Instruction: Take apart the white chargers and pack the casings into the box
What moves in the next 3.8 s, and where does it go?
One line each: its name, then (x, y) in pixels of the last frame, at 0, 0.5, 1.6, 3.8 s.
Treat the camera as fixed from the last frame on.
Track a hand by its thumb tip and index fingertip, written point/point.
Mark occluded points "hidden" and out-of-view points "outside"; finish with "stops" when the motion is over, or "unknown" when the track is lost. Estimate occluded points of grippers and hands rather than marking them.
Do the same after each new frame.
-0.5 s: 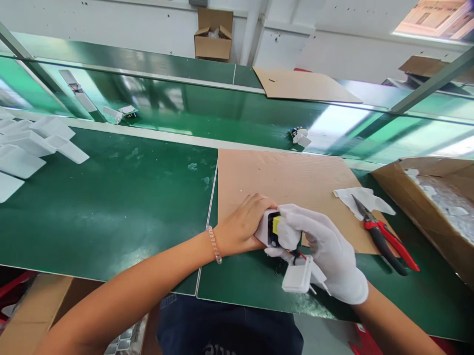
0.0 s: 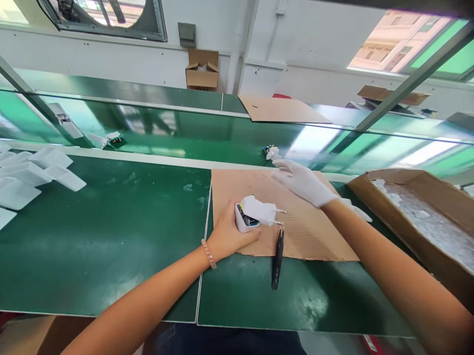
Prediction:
white charger casing: (245, 218) (250, 226) (269, 261) (266, 247)
circuit board with white plug cap: (256, 212) (266, 227) (314, 279) (286, 262)
circuit board with white plug cap: (272, 154) (266, 168) (264, 189) (264, 189)
left hand: (261, 232)/(250, 210) (269, 242)/(255, 218) (287, 280)/(280, 243) (285, 265)/(272, 228)
right hand: (274, 173)/(274, 165) (277, 169)/(275, 165) (306, 295)/(313, 250) (271, 271)/(266, 232)

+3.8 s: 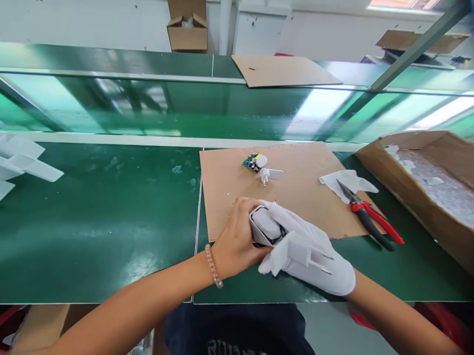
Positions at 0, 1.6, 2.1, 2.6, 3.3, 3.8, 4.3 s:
white charger casing: (261, 228) (329, 271) (335, 273) (341, 278) (268, 253) (274, 243) (286, 254)
circuit board with white plug cap: (281, 243) (347, 299) (355, 302) (364, 311) (288, 262) (291, 242) (287, 231)
black tweezers: (275, 242) (275, 242) (275, 242) (275, 242) (284, 248) (290, 253) (333, 264)
left hand: (280, 245)/(267, 208) (260, 210)/(254, 195) (261, 211)/(260, 202) (262, 213)/(262, 207) (284, 306)/(289, 216) (304, 256)/(288, 236) (294, 246)/(286, 214)
right hand: (265, 252)/(259, 213) (325, 287)/(339, 258) (338, 290)/(343, 264) (357, 296)/(343, 269) (281, 240)/(256, 201) (285, 249)/(284, 227) (339, 269)/(339, 232)

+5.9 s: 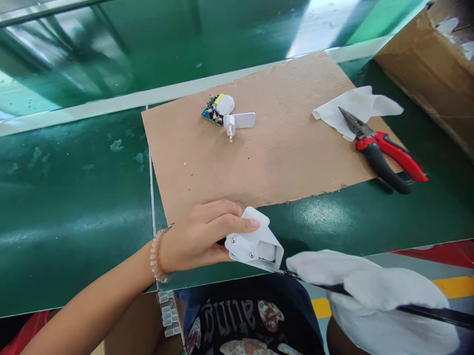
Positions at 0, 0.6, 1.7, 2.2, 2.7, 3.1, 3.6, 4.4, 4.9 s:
white charger casing: (263, 253) (263, 252) (262, 249) (262, 246) (259, 242) (259, 242) (259, 242) (262, 244) (263, 250)
circuit board with white plug cap: (248, 238) (246, 236) (247, 234) (247, 229) (246, 221) (246, 221) (245, 219) (252, 219) (243, 235)
black tweezers: hidden (365, 281) (366, 266) (364, 265) (362, 263) (362, 264) (368, 270) (377, 279) (365, 314)
left hand: (250, 255)/(259, 231) (251, 257)/(258, 229) (254, 254)/(259, 229) (256, 254)/(257, 224) (253, 253)/(252, 214) (253, 253)/(252, 215) (252, 254)/(251, 217) (256, 257)/(261, 200) (263, 294)/(262, 193)

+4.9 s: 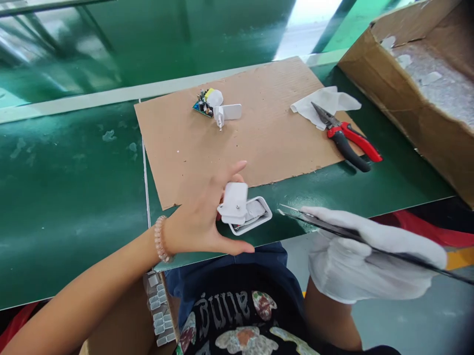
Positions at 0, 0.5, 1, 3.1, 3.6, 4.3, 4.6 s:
circuit board with white plug cap: (234, 204) (233, 215) (232, 217) (237, 225) (250, 237) stops
black tweezers: (332, 252) (323, 282) (328, 271) (346, 273) (350, 234) (342, 202) (302, 244)
left hand: (253, 257)/(249, 164) (253, 251)/(259, 183) (256, 255)/(259, 199) (241, 246)/(252, 208) (263, 248)/(245, 210) (257, 245)/(245, 211) (251, 242)/(246, 212)

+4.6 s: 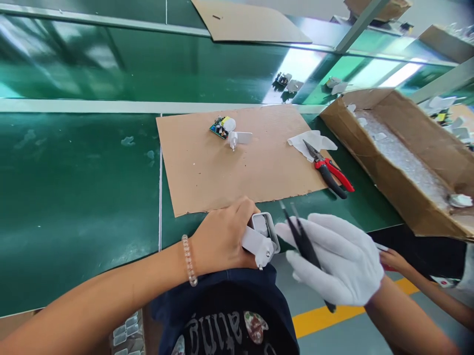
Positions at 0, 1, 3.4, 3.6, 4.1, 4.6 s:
white charger casing: (266, 232) (236, 181) hidden hidden hidden (272, 94)
circuit board with white plug cap: (258, 247) (199, 163) hidden hidden hidden hidden
black tweezers: (307, 252) (341, 157) hidden hidden hidden (251, 183)
left hand: (260, 252)/(255, 224) (211, 168)/(241, 171) unknown
right hand: (296, 261)/(287, 261) (292, 212)/(316, 156) unknown

